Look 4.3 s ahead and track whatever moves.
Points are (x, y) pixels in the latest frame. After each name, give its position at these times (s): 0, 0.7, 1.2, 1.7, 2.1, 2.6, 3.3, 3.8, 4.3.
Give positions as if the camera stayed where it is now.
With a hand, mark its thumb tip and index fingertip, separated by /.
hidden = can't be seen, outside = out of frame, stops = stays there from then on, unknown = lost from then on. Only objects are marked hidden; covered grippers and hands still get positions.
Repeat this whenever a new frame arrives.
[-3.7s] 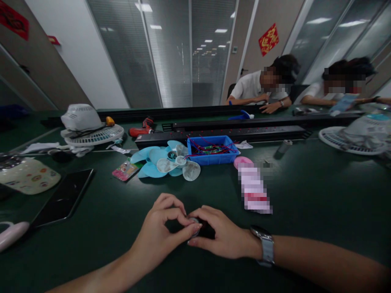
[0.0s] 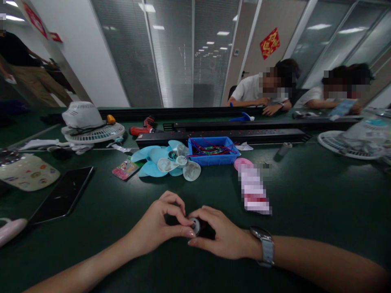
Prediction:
tiny metal ring clip: hidden hidden hidden hidden (174, 209) (192, 220) hidden hidden hidden
left hand: (195, 233)/(189, 232) (194, 234)/(198, 226) (195, 229)/(200, 226) (181, 206)/(183, 203) (176, 216)/(179, 198) (189, 217)/(192, 215) (195, 225)/(199, 225) (195, 229)/(200, 221) (195, 227)/(201, 224)

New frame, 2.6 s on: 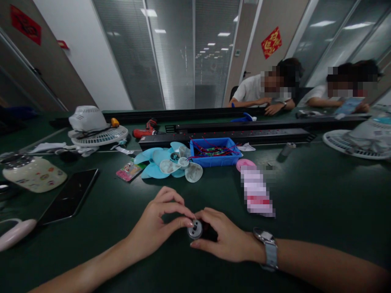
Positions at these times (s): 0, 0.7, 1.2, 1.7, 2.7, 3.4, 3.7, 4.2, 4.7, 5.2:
left hand: (191, 219)/(194, 217) (196, 227)/(201, 227) (197, 231)/(202, 222) (197, 229)/(203, 226) (197, 231)/(202, 198) (198, 234)/(200, 201) (195, 233)/(205, 215) (193, 232)/(206, 203) (194, 231)/(202, 206) (197, 235)/(199, 194)

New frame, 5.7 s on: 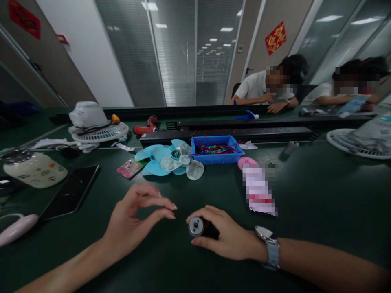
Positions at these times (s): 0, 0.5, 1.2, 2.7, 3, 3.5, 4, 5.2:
left hand: (173, 212)/(162, 200) (156, 229)/(144, 188) (163, 219)/(162, 202) (199, 226)/(208, 223) (202, 227)/(203, 219) (196, 227)/(206, 209) (196, 235)/(205, 196) (194, 228)/(199, 201)

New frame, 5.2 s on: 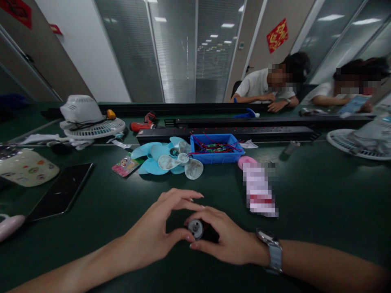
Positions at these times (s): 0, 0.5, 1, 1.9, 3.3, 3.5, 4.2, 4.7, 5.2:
tiny metal ring clip: hidden hidden hidden hidden hidden hidden (192, 213) (180, 214) (170, 216)
left hand: (192, 232)/(198, 204) (194, 234)/(196, 204) (194, 233)/(186, 206) (194, 232)/(181, 202) (193, 231)/(183, 194) (194, 232)/(190, 194) (193, 228)/(172, 196) (178, 204)/(171, 176) (172, 185)/(179, 181)

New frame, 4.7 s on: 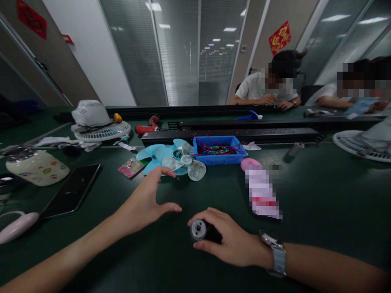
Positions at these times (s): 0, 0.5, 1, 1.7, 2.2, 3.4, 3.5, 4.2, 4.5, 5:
tiny metal ring clip: (183, 214) (173, 216) (165, 217) (194, 222) hidden hidden hidden hidden hidden hidden
left hand: (182, 204)/(175, 177) (175, 186)/(182, 182) (161, 218)/(164, 214) (187, 221)/(189, 208) (197, 226)/(199, 222) (199, 235)/(193, 204) (199, 235)/(193, 203) (197, 229)/(199, 195) (196, 227)/(203, 201) (197, 229)/(202, 212)
right hand: (196, 251)/(191, 227) (195, 250)/(189, 227) (196, 249)/(189, 226) (195, 250)/(192, 229) (194, 250)/(195, 230) (193, 248)/(192, 228) (194, 248)/(192, 228) (194, 250)/(195, 230) stops

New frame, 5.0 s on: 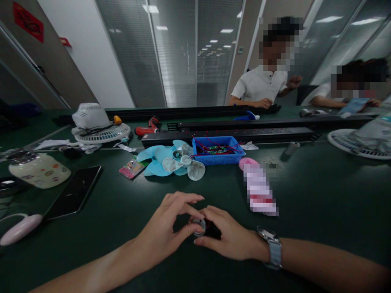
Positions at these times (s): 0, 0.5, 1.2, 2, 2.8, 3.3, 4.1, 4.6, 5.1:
left hand: (197, 225)/(202, 209) (204, 245)/(202, 202) (198, 236)/(200, 204) (197, 223)/(194, 213) (198, 230)/(197, 194) (198, 229)/(193, 213) (198, 230)/(196, 210) (198, 230)/(195, 205) (198, 230)/(196, 210)
right hand: (195, 244)/(198, 229) (197, 245)/(194, 226) stops

